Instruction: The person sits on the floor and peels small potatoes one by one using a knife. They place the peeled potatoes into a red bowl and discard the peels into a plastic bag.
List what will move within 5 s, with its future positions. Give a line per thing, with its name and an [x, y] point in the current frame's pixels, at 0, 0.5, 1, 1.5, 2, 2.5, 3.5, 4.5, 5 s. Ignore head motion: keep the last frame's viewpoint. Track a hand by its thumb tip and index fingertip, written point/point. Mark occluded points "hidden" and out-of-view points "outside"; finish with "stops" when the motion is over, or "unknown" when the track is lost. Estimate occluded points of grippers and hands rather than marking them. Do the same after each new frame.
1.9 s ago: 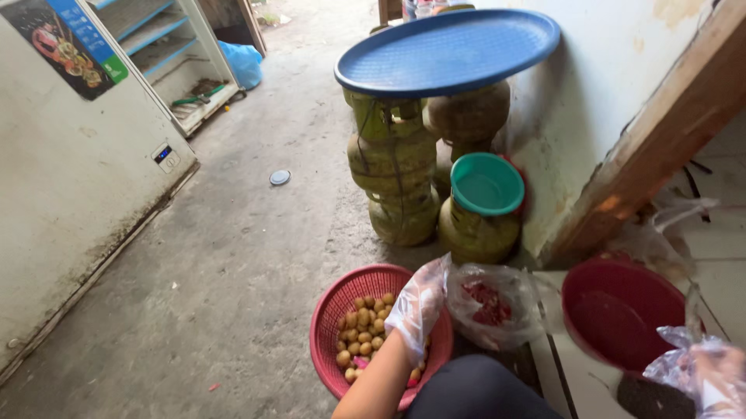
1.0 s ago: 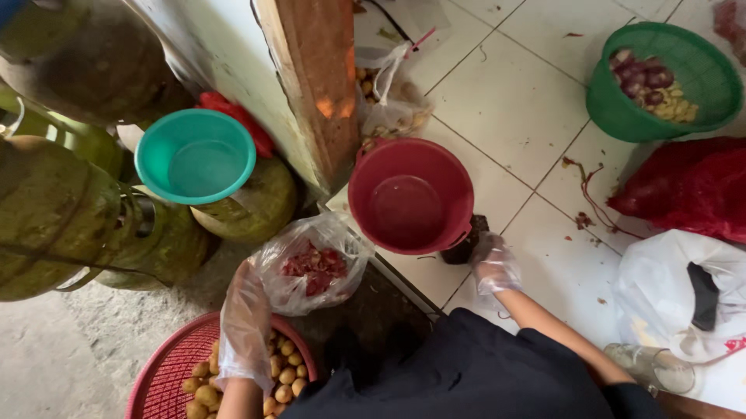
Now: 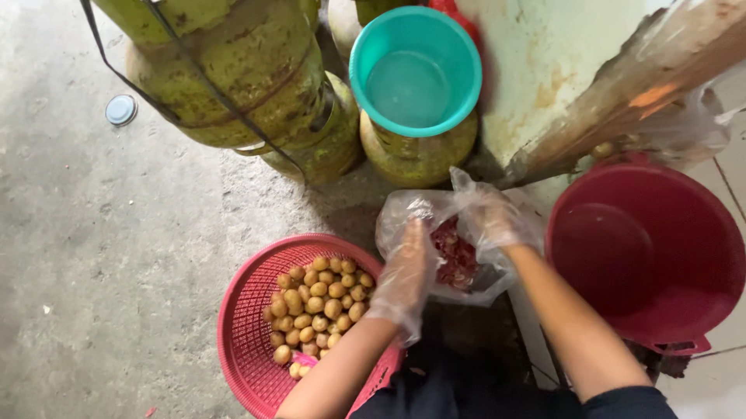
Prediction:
clear plastic bag of peels: [452, 247] [449, 270] [441, 256] [447, 261] [448, 275] [429, 259] [421, 270] [409, 262] [442, 274]
left hand: [426, 247]/[413, 219] [394, 233]/[399, 223] [447, 285]/[449, 264] [445, 242]/[442, 231] [410, 252]/[420, 246] [406, 258]/[416, 243] [371, 251]/[376, 238] [367, 232]/[379, 239] [381, 247]/[387, 252]
right hand: [462, 194]/[465, 194] [464, 218]/[459, 219] [488, 202]/[476, 203] [458, 223]/[450, 229] [472, 206]/[477, 194] [436, 271]/[439, 235] [440, 260]/[437, 234] [420, 245]/[445, 210] [481, 215]/[470, 220]

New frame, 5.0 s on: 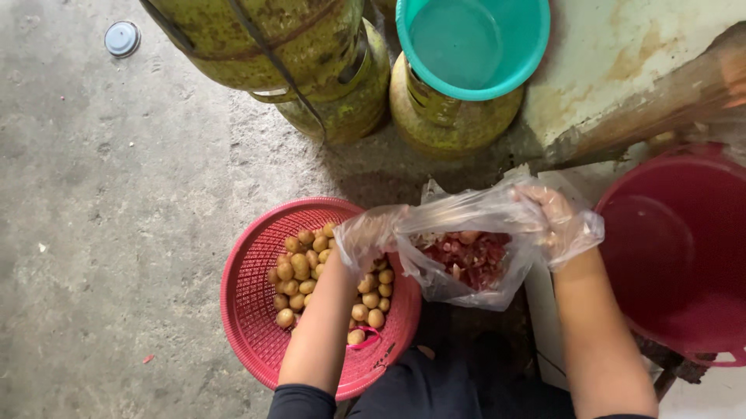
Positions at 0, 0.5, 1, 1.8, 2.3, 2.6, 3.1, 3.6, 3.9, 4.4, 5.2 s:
clear plastic bag of peels: [466, 247] [471, 235] [468, 234] [478, 245] [554, 275] [554, 275] [482, 246] [475, 242] [479, 249] [474, 257] [480, 262]
left hand: [401, 212]/[405, 218] [408, 184]/[407, 193] [455, 240]/[465, 231] [430, 299]/[432, 291] [524, 273]/[511, 262] [521, 235]/[518, 222] [477, 293]/[480, 287] [462, 336]/[482, 330] [491, 304]/[500, 290] [441, 327]/[457, 312] [437, 288]/[439, 279]
right hand: [517, 188]/[502, 193] [534, 168]/[536, 168] [489, 205]/[495, 187] [514, 295]/[507, 285] [740, 381]/outside [662, 378]/[704, 365] [586, 327]/[578, 285] [521, 301]/[516, 298] [523, 314]/[513, 302] [532, 321]/[522, 307] [552, 349]/[553, 324]

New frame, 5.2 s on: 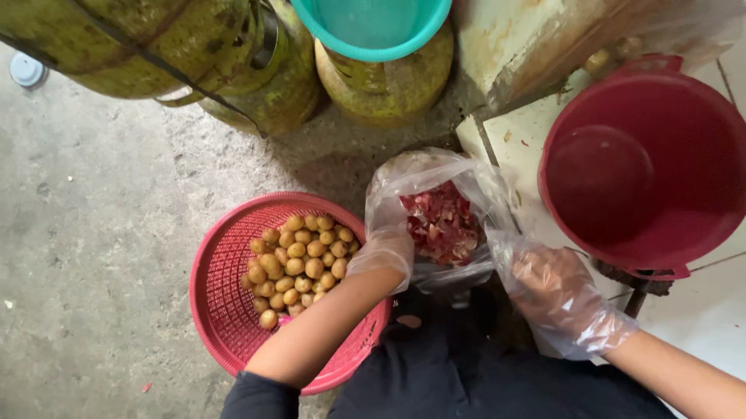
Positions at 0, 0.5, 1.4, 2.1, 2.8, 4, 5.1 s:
clear plastic bag of peels: [438, 219] [421, 189] stops
small knife with a dark handle: [638, 297] [638, 297] outside [523, 118] [431, 168] [428, 204] [425, 203]
small potato: hidden hidden hidden [387, 162] [412, 195] [426, 192] [424, 198]
left hand: [400, 254]/[402, 245] [442, 198]/[453, 201] [403, 177]/[399, 156] [401, 189]/[405, 149] [395, 190]/[422, 183] [406, 189]/[418, 181] [407, 200]/[410, 184]
right hand: [516, 288]/[512, 263] [687, 296]/[710, 284] outside [549, 180]/[527, 181] [452, 195]/[437, 184] [448, 234]/[438, 204] [447, 237]/[437, 207]

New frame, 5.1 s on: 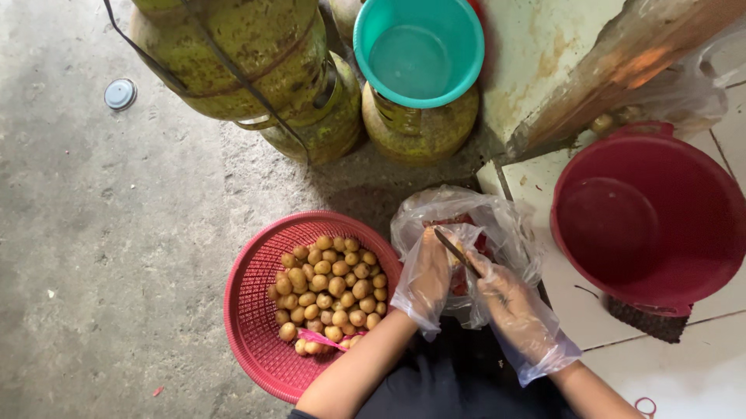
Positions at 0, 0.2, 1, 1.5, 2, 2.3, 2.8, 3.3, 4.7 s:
left hand: [442, 249]/[445, 235] [444, 249]/[452, 240] [447, 243]/[461, 256] [447, 250]/[453, 246] [453, 249]/[450, 239] [451, 249]/[453, 247] [451, 249]/[454, 247] [452, 260]/[453, 248] [441, 249]/[468, 245]

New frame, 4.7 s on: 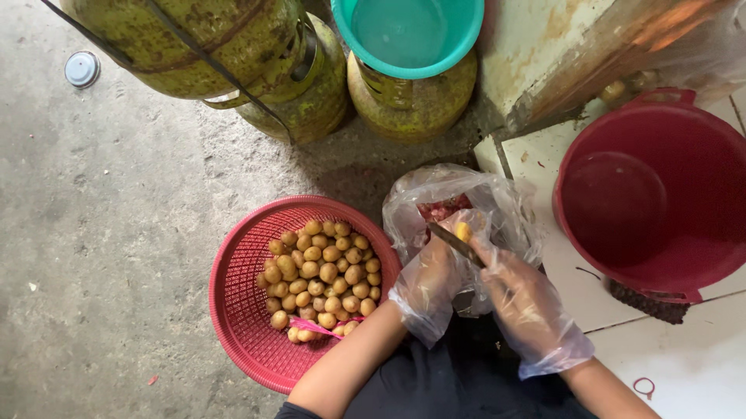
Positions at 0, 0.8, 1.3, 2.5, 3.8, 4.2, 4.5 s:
small knife with a dark handle: [458, 244] [472, 231] [456, 242] [447, 251] stops
left hand: [439, 227]/[467, 221] [444, 228]/[474, 231] [447, 233]/[471, 233] [448, 246]/[459, 234] [456, 248]/[462, 229] [454, 257]/[457, 232] [448, 261]/[448, 236]
right hand: [486, 273]/[476, 240] [495, 268]/[483, 231] [488, 273]/[480, 255] [477, 282]/[466, 254] [483, 282]/[479, 256] [482, 286]/[476, 269] [485, 282]/[474, 256]

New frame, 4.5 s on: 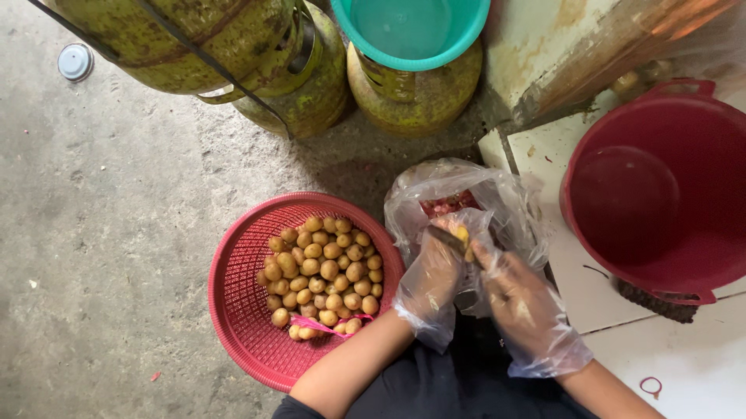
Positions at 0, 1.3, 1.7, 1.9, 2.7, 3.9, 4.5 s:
small knife with a dark handle: [455, 243] [494, 242] [473, 241] [473, 243] [469, 237] [465, 249] [465, 251]
small potato: [460, 234] [477, 254] [464, 248] [460, 246] [475, 257] [465, 247] [466, 252]
left hand: [451, 256]/[452, 231] [467, 235]/[481, 240] [445, 224]/[465, 233] [441, 224]/[457, 224] [469, 249]/[477, 239] [449, 222]/[467, 227] [462, 234]/[469, 236]
right hand: [489, 279]/[479, 252] [505, 263]/[491, 242] [489, 270]/[479, 243] [494, 275]/[487, 249] stops

